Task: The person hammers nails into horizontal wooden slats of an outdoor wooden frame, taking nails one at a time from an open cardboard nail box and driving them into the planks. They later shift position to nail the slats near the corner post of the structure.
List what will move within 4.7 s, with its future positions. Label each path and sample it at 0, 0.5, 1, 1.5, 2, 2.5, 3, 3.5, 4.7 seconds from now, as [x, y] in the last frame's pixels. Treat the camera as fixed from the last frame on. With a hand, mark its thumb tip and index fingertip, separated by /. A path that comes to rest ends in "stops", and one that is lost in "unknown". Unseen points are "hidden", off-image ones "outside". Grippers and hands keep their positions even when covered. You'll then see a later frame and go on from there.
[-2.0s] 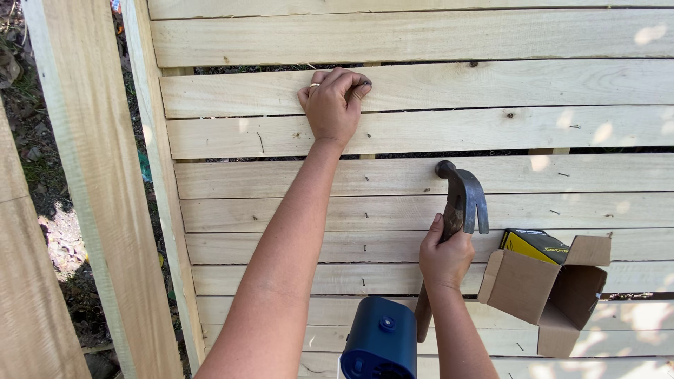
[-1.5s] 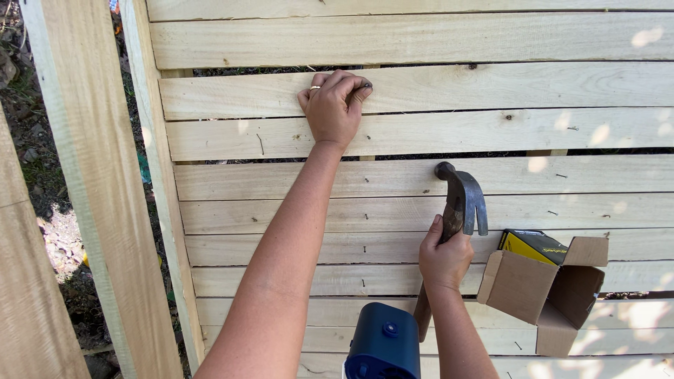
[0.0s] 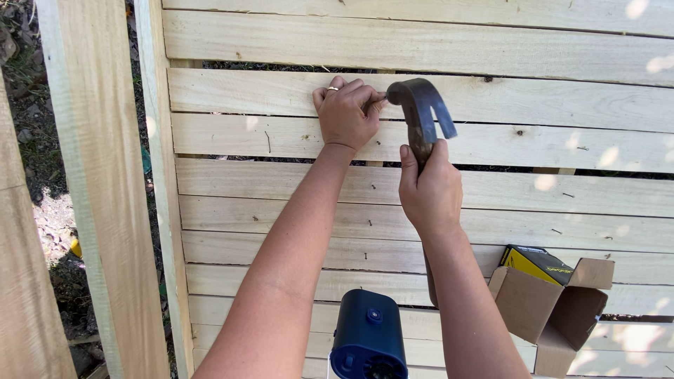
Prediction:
claw hammer with wooden handle: [425, 168] [426, 168] [430, 172] [430, 169] [412, 159] [412, 154] [434, 155] [434, 188] [428, 186]
left hand: [386, 98]/[377, 104] [385, 97]/[376, 104] [383, 107]/[375, 89] [355, 132]/[344, 95] stops
right hand: [407, 147]/[426, 152] [407, 142]/[424, 152] [416, 145]/[433, 158] [416, 147]/[432, 159] [398, 137]/[410, 141] [398, 124]/[416, 130] [417, 130]/[429, 138] [421, 166]/[430, 174] [409, 161]/[424, 171]

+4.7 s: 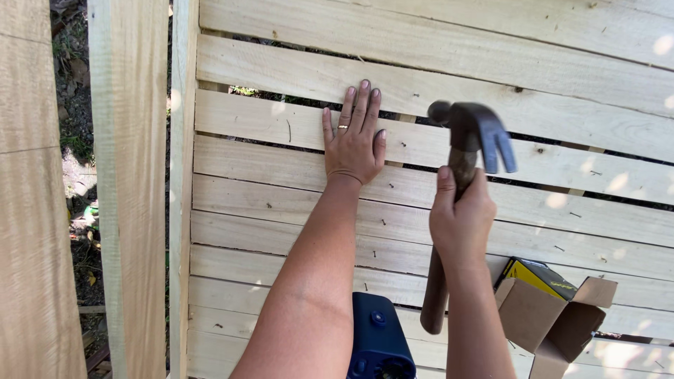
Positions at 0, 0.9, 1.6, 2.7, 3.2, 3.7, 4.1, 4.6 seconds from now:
claw hammer with wooden handle: [457, 195] [442, 264] [439, 267] outside outside outside outside [487, 369]
open cardboard nail box: [550, 314] [550, 314] [550, 314] [550, 314] [550, 314] [557, 346] [558, 335] [421, 321]
left hand: [381, 133]/[377, 91] [381, 135]/[377, 97] [361, 200]/[360, 173] [568, 366]/[580, 366] [537, 313]/[537, 313] [561, 346]/[554, 336] [528, 320]/[528, 309] [413, 306]/[390, 299]
right hand: [443, 169]/[454, 180] [436, 240]/[444, 240] [437, 241]/[449, 251] [500, 375]/outside [498, 374]/outside [496, 370]/[500, 372] [495, 361]/[502, 367] [500, 351]/[509, 358]

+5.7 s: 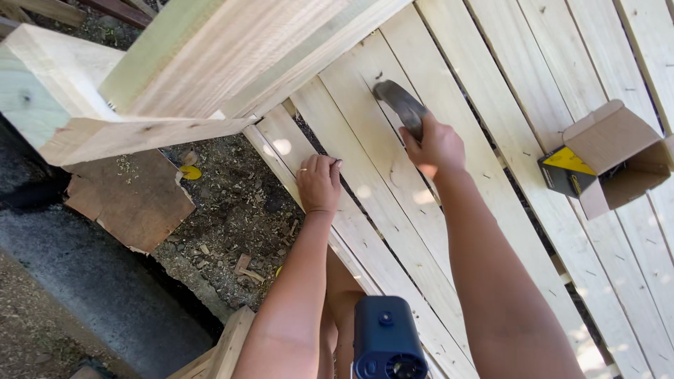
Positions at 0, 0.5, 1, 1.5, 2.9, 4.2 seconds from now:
claw hammer with wooden handle: [427, 142] [432, 138] [434, 135] [440, 135] [442, 126] [441, 123]
small metal nail: [338, 161] [331, 152] [334, 148] [331, 140] [258, 114] [265, 95]
left hand: [339, 158]/[331, 162] [333, 149]/[329, 151] [335, 147]/[330, 150] [335, 140]/[329, 144] [262, 106]/[256, 103] [270, 102]/[272, 101]
right hand: [403, 130]/[419, 123] [411, 127]/[427, 120] [412, 124]/[428, 120] [410, 115]/[431, 108] [411, 108]/[428, 101] [409, 103]/[426, 97]

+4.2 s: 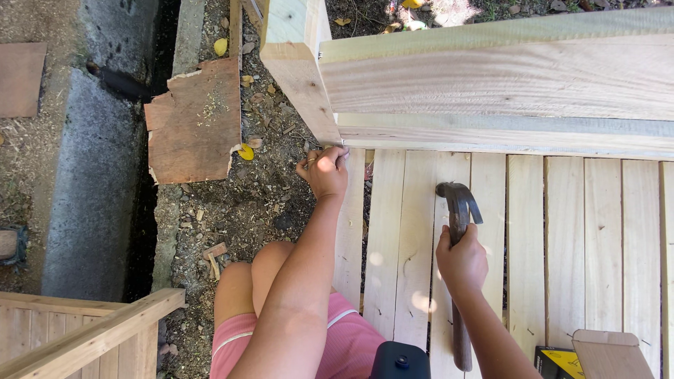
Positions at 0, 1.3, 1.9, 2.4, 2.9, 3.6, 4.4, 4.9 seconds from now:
claw hammer with wooden handle: [460, 263] [460, 265] [460, 261] [459, 260] [404, 221] [387, 211] [399, 229] [395, 206]
left hand: [343, 153]/[345, 154] [345, 154]/[346, 154] [348, 155]/[339, 148] [350, 156]/[343, 147] [350, 154]/[343, 145] [351, 151]/[343, 139] [351, 182]/[356, 171] [353, 176]/[356, 166]
right hand: [444, 229]/[459, 235] [444, 228]/[458, 236] [445, 227]/[462, 231] [443, 228]/[457, 232] [381, 195]/[393, 194] [366, 182]/[380, 181] [381, 196]/[393, 200] [372, 181]/[386, 184]

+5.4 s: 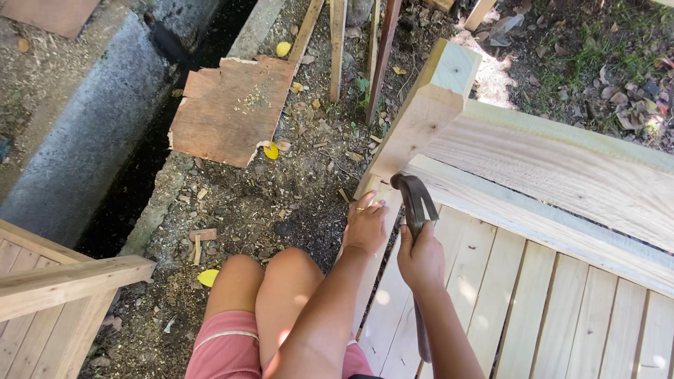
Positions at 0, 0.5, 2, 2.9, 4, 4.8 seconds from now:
claw hammer with wooden handle: [419, 256] [414, 261] outside outside outside outside
open cardboard nail box: hidden hidden outside [522, 364] [480, 343] [533, 361]
left hand: [382, 218]/[386, 211] [379, 212]/[385, 207] outside [494, 357]/[489, 333] [471, 325]/[470, 327] [504, 347]/[507, 344]
right hand: [403, 227]/[416, 231] [400, 227]/[411, 234] outside outside [537, 378]/outside outside

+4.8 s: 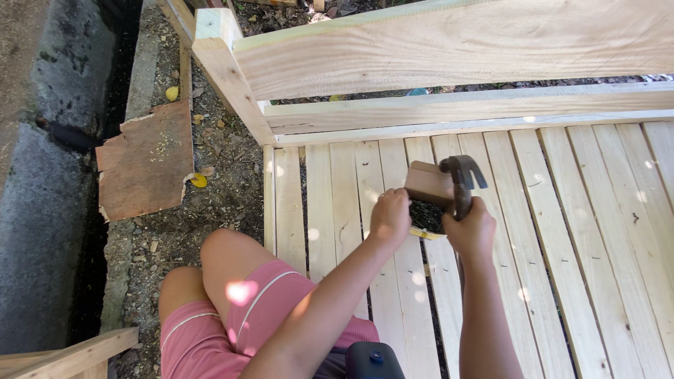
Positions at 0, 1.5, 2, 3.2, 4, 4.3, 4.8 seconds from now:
claw hammer with wooden handle: [465, 232] [362, 207] [358, 195] stops
open cardboard nail box: [425, 204] [450, 204] stops
small metal nail: hidden [312, 180] [298, 162] [313, 149] [318, 148] stops
left hand: [403, 206]/[404, 202] [320, 176]/[317, 180] [303, 158]/[300, 159] [315, 151]/[313, 151] [320, 149]/[317, 148] stops
right hand: [448, 214]/[463, 211] [346, 175]/[356, 184] [345, 168]/[357, 175] stops

